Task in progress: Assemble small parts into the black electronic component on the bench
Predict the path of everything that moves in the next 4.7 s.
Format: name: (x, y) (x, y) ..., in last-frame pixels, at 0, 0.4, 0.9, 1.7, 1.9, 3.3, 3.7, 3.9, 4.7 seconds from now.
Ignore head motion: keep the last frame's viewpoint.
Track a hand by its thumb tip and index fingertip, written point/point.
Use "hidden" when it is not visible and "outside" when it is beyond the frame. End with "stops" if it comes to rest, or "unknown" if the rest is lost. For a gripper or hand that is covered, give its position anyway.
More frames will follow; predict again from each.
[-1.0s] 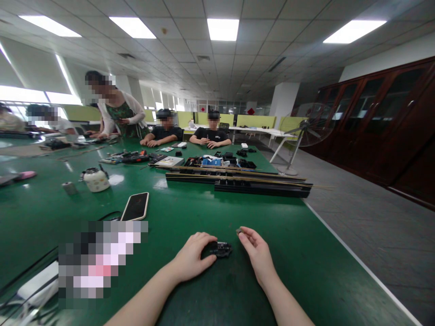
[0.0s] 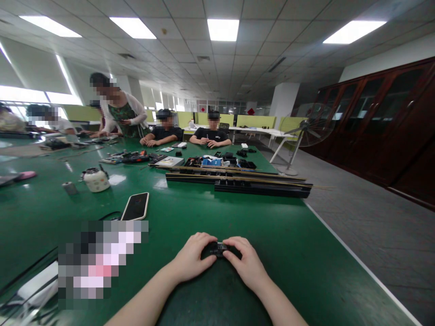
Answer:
left hand: (214, 258)/(219, 243) (213, 257)/(219, 242) (213, 254)/(218, 240) (211, 247)/(217, 238) (211, 246)/(217, 238) (212, 248)/(217, 239) (211, 250)/(217, 239) (212, 255)/(217, 239) (213, 259)/(218, 243)

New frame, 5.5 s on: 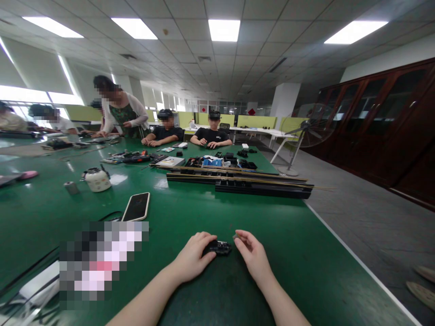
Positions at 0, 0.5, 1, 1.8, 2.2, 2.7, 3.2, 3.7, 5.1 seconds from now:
small gray metallic part: (235, 236) (239, 234) (240, 234) (242, 232) (243, 231) (243, 230) (243, 229) (243, 230) (224, 250)
right hand: (235, 238)/(234, 233) (239, 234)/(240, 231) (241, 233)/(242, 231) (243, 232)/(244, 230) (243, 232)/(244, 229) (244, 231)/(244, 229) (245, 230)/(244, 228) (244, 231)/(244, 227) (226, 261)/(221, 248)

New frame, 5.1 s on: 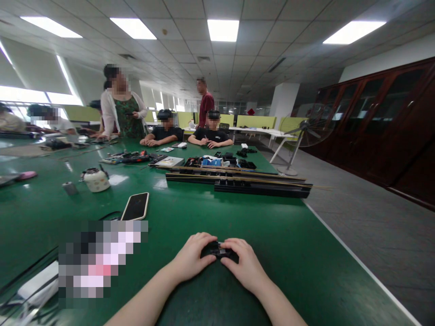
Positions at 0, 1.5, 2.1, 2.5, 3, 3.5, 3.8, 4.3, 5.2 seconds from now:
right hand: (224, 260)/(219, 247) (227, 255)/(224, 241) (227, 255)/(224, 241) (228, 255)/(223, 241) (228, 255)/(224, 240) (228, 256)/(223, 241) (228, 256)/(223, 241) (227, 255)/(224, 241) (223, 259)/(221, 252)

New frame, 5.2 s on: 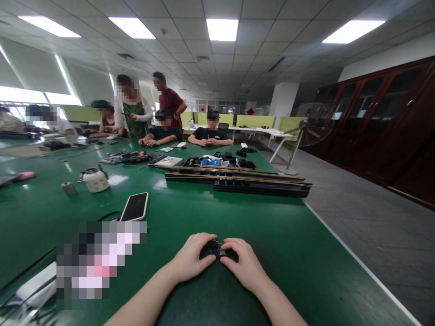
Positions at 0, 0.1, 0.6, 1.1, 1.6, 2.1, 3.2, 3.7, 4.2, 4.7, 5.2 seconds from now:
small gray metallic part: (222, 250) (223, 250) (228, 242) (235, 234) (238, 232) (241, 229) (242, 227) (238, 230) (226, 242) (222, 250) (221, 248)
right hand: (223, 259)/(220, 252) (223, 258)/(221, 251) (228, 246)/(227, 241) (233, 237)/(235, 231) (240, 231)/(240, 228) (243, 230)/(243, 228) (243, 229)/(242, 226) (239, 232)/(240, 229) (228, 246)/(226, 238) (224, 258)/(219, 248) (226, 257)/(222, 243)

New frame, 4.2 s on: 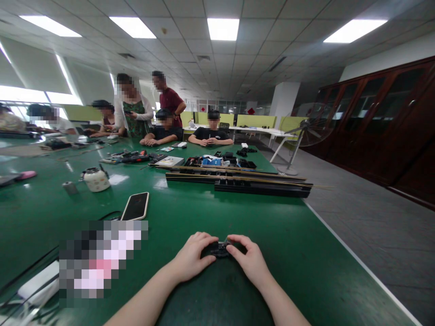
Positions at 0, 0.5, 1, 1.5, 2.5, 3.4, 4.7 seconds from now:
left hand: (213, 259)/(220, 241) (214, 258)/(220, 241) (214, 254)/(218, 238) (214, 252)/(219, 239) (212, 247)/(217, 239) (212, 246)/(218, 239) (214, 258)/(218, 242)
right hand: (229, 246)/(227, 238) (225, 258)/(220, 248) (226, 257)/(222, 243) (226, 255)/(223, 243) (226, 251)/(223, 243) (227, 250)/(223, 243) (226, 256)/(223, 250)

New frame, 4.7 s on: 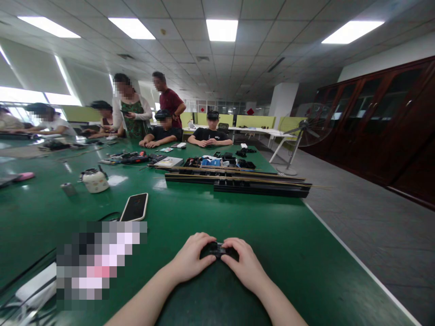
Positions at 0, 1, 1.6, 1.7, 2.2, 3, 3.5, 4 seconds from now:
small gray metallic part: (222, 247) (233, 236) (235, 234) stops
right hand: (225, 257)/(222, 251) (232, 238)/(234, 233) (234, 236)/(236, 233) (235, 236)/(236, 232) (236, 235)/(238, 233) stops

